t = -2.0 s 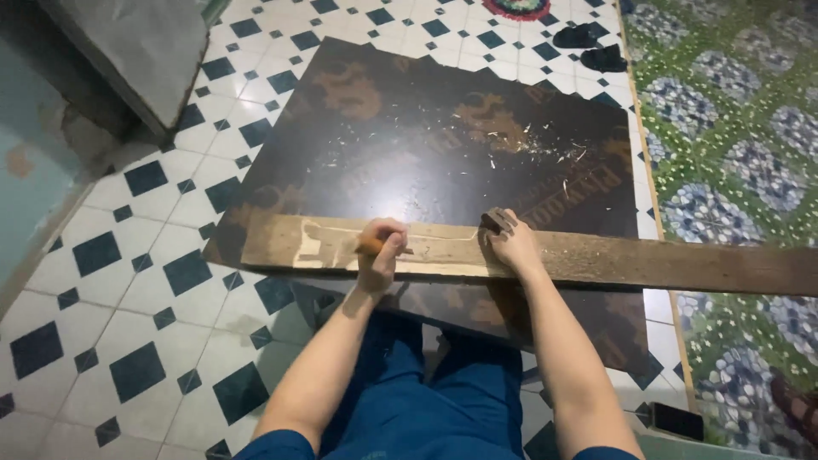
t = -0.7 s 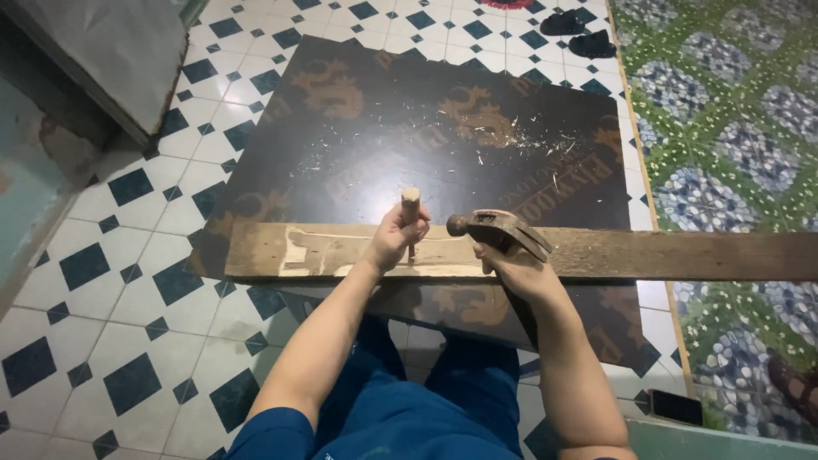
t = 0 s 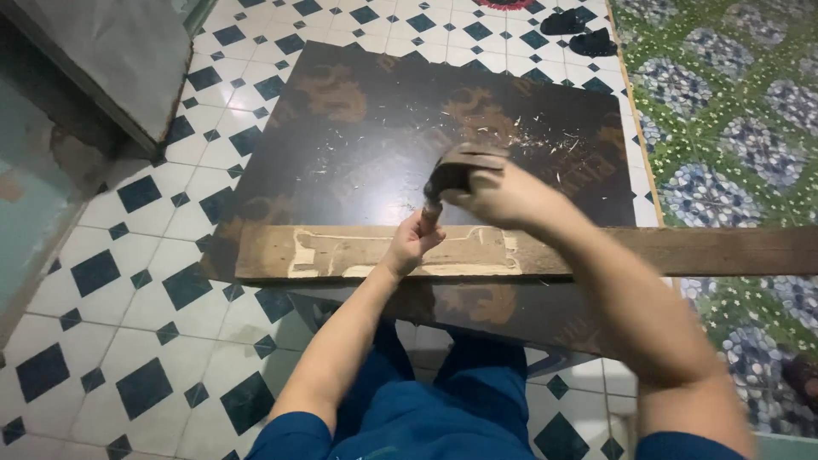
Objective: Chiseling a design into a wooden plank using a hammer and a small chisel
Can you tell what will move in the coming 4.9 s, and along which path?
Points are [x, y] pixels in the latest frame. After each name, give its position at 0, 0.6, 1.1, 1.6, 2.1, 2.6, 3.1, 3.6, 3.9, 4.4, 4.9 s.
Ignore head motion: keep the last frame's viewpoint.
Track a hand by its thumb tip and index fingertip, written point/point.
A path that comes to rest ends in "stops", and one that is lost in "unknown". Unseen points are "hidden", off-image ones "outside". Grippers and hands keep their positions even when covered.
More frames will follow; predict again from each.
claw hammer with dark handle: [483, 183] [504, 175] [505, 189] [501, 170] [540, 246] [556, 281] [554, 275] [546, 275] [543, 276] [541, 277] [533, 261]
small wooden-handled chisel: [428, 225] [430, 225] [428, 224] [430, 224] [407, 222] [378, 227] [405, 221] [411, 223] [413, 225] stops
left hand: [447, 235]/[433, 233] [453, 232]/[435, 232] [450, 230]/[428, 222] [447, 230]/[430, 224] [423, 205]/[412, 207] [381, 213]/[375, 211] [422, 217]/[410, 211] [431, 222]/[414, 219] [434, 223]/[416, 221] [438, 225]/[422, 223] [441, 227]/[423, 225]
right hand: [435, 203]/[436, 181] [428, 212]/[443, 198] [455, 199]/[457, 183] [440, 173]/[455, 156] [481, 253]/[488, 237] [520, 273]/[540, 309] [506, 268]/[528, 298] [507, 269]/[521, 247] [509, 273]/[516, 242] [503, 274]/[512, 241] [495, 260]/[499, 225]

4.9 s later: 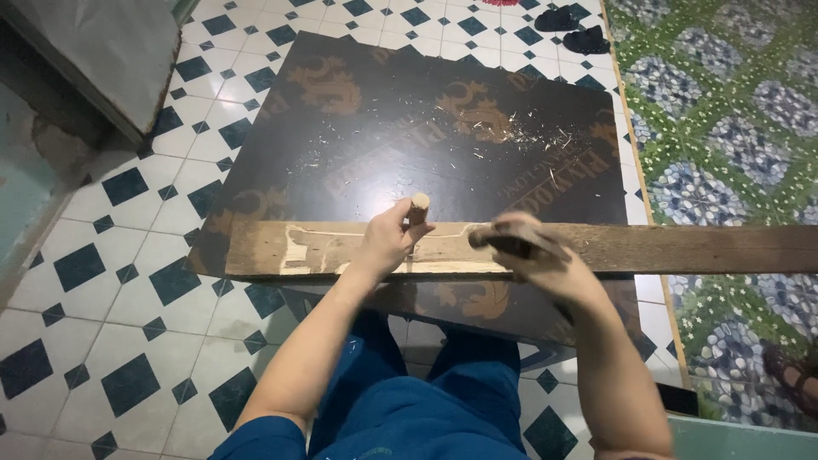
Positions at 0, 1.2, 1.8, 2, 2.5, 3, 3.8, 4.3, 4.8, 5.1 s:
claw hammer with dark handle: [530, 259] [523, 187] [546, 198] [542, 203] [549, 247] [543, 270] [538, 259] [573, 220] [540, 220] [564, 252]
small wooden-handled chisel: [415, 222] [446, 219] [450, 218] [450, 222] [339, 195] [420, 213] [448, 221] [458, 227] [451, 225] [358, 202]
left hand: [438, 225]/[420, 223] [461, 227]/[452, 215] [468, 229]/[459, 212] [466, 231]/[457, 215] [306, 182]/[334, 174] [429, 211]/[432, 207] [464, 227]/[463, 214] [474, 237]/[467, 221] [468, 234]/[463, 218] [333, 186]/[372, 192]
right hand: [493, 259]/[497, 223] [471, 208]/[483, 201] [489, 179]/[511, 212] [481, 206]/[487, 190] [510, 238]/[537, 273] [501, 261]/[529, 298] [487, 250]/[498, 250] [487, 194]/[504, 192] [484, 222]/[522, 255] [518, 243]/[543, 279]

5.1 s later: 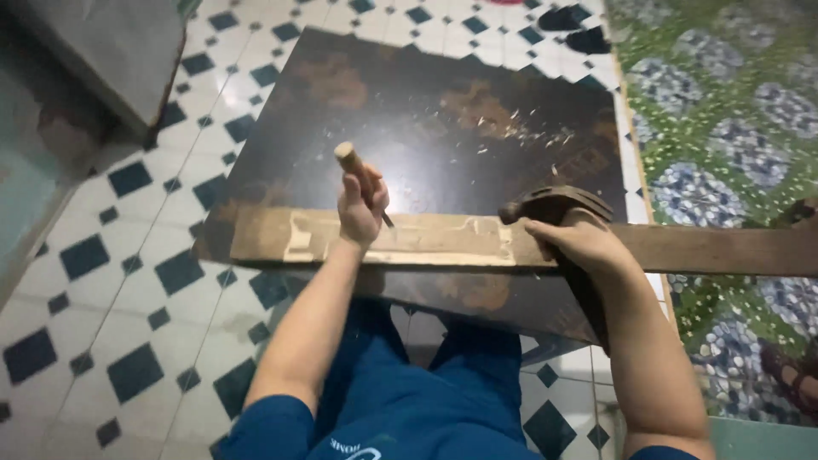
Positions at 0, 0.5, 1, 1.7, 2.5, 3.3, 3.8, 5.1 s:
claw hammer with dark handle: [566, 236] [556, 256] [551, 235] [518, 196] [539, 255] [528, 249] [527, 203] [547, 293]
small wooden-handled chisel: [364, 187] [413, 202] [431, 212] [436, 206] [380, 195] [416, 201] [446, 213] [398, 196]
left hand: [340, 170]/[378, 177] [414, 194]/[425, 204] [442, 206]/[438, 219] [433, 195]/[442, 214] [349, 174]/[386, 196] [411, 187]/[428, 211] [441, 199]/[446, 227] [391, 180]/[410, 207]
right hand: [521, 227]/[546, 263] [515, 246]/[540, 283] [506, 232]/[526, 262] [481, 203]/[488, 201] [501, 246]/[522, 277] [487, 240]/[511, 269] [476, 205]/[487, 202] [517, 268]/[527, 306]

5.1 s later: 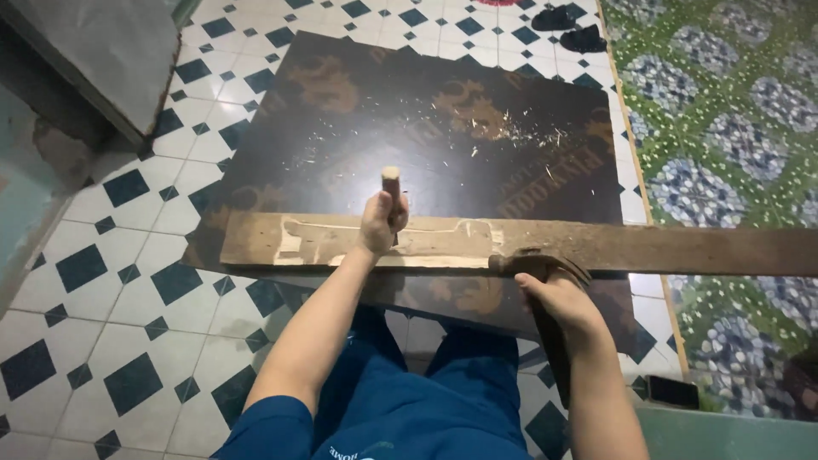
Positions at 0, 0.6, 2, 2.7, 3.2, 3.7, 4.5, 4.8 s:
claw hammer with dark handle: [543, 296] [547, 299] [544, 270] [546, 356] [552, 331] [541, 216] [534, 311] [531, 315]
small wooden-handled chisel: [391, 203] [429, 208] [433, 209] [436, 212] [436, 215] [442, 217] [359, 208] [375, 194]
left hand: [383, 187]/[404, 214] [438, 201]/[437, 219] [436, 214]/[438, 219] [446, 208]/[439, 221] [444, 212]/[437, 226] [449, 217]/[438, 232] [338, 191]/[371, 210] [367, 184]/[388, 189]
right hand: [513, 272]/[524, 310] [516, 276]/[528, 313] [497, 272]/[495, 266] [528, 318]/[523, 336] [559, 281]/[528, 308] [502, 184]/[516, 236] [507, 272]/[506, 308] [522, 294]/[503, 306]

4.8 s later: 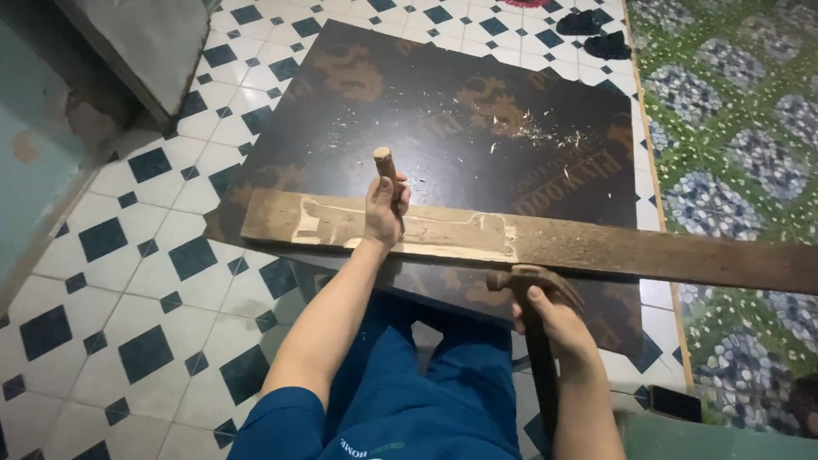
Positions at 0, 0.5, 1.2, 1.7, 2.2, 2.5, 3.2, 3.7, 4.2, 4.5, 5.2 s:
claw hammer with dark handle: [534, 310] [529, 323] [500, 246] [442, 91] [448, 132] [537, 223] [556, 304] [549, 316] [545, 316] [540, 318] [473, 211]
small wooden-handled chisel: [390, 183] [393, 184] [390, 182] [402, 186] [406, 195] [374, 190] [377, 215] [377, 226] [392, 235] [378, 229] [391, 233]
left hand: [383, 172]/[402, 179] [399, 176]/[401, 184] [396, 175]/[397, 185] [414, 191]/[410, 192] [420, 193]/[414, 196] [367, 175]/[374, 171] [391, 209]/[383, 207] [393, 225]/[383, 226] [408, 237]/[398, 232] [393, 231]/[388, 224] [406, 230]/[398, 226]
right hand: [527, 289]/[508, 300] [519, 289]/[504, 327] [492, 220]/[462, 204] [401, 73]/[400, 80] [400, 121]/[446, 171] [499, 188]/[511, 220] [570, 279]/[544, 267] [558, 288]/[529, 272] [552, 292]/[526, 277] [545, 295]/[521, 281] [440, 214]/[425, 176]

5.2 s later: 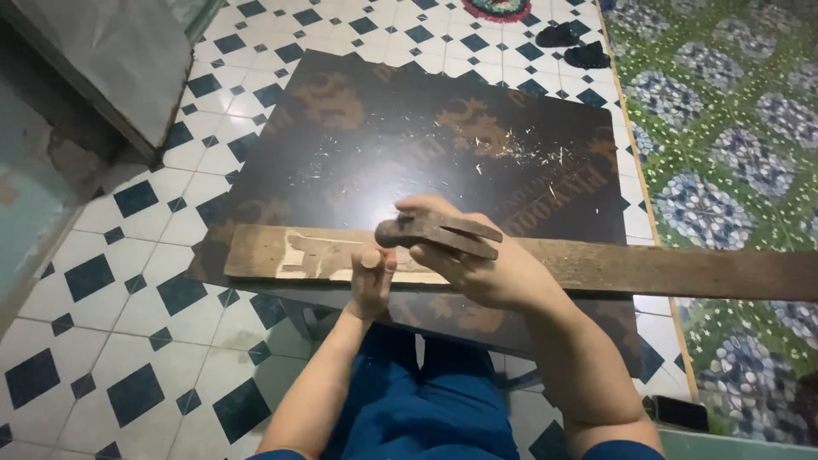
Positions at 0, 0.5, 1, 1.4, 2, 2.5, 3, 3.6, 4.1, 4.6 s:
claw hammer with dark handle: [447, 245] [446, 242] [449, 247] [449, 247] [410, 235] [427, 243] [443, 184] [444, 217] [452, 216] [445, 199]
small wooden-handled chisel: [373, 261] [351, 255] [353, 261] [358, 262] [377, 267] [387, 258] [377, 229] [395, 238] stops
left hand: [388, 257]/[380, 253] [361, 250]/[355, 240] [363, 258]/[357, 244] [372, 260]/[363, 245] [407, 251]/[395, 245] [401, 247]/[398, 242] [394, 224]/[389, 223] [410, 230]/[406, 227] [415, 232]/[406, 233] [423, 236]/[406, 230]
right hand: [414, 251]/[397, 211] [420, 245]/[405, 213] [423, 252]/[406, 221] [419, 250]/[406, 222] [377, 258]/[358, 242] [390, 256]/[398, 253] [394, 188]/[399, 177] [383, 221]/[406, 221] [403, 225]/[424, 211] [389, 205]/[408, 205]

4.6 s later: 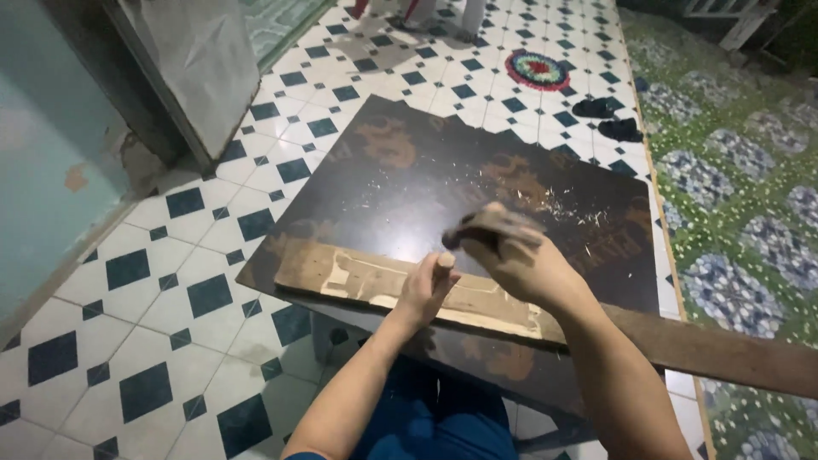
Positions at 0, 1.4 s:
claw hammer with dark handle: [501, 243] [537, 352]
small wooden-handled chisel: [440, 272] [370, 289]
left hand: [462, 275]/[445, 267] [330, 293]/[361, 276]
right hand: [451, 241]/[463, 244] [519, 313]/[520, 347]

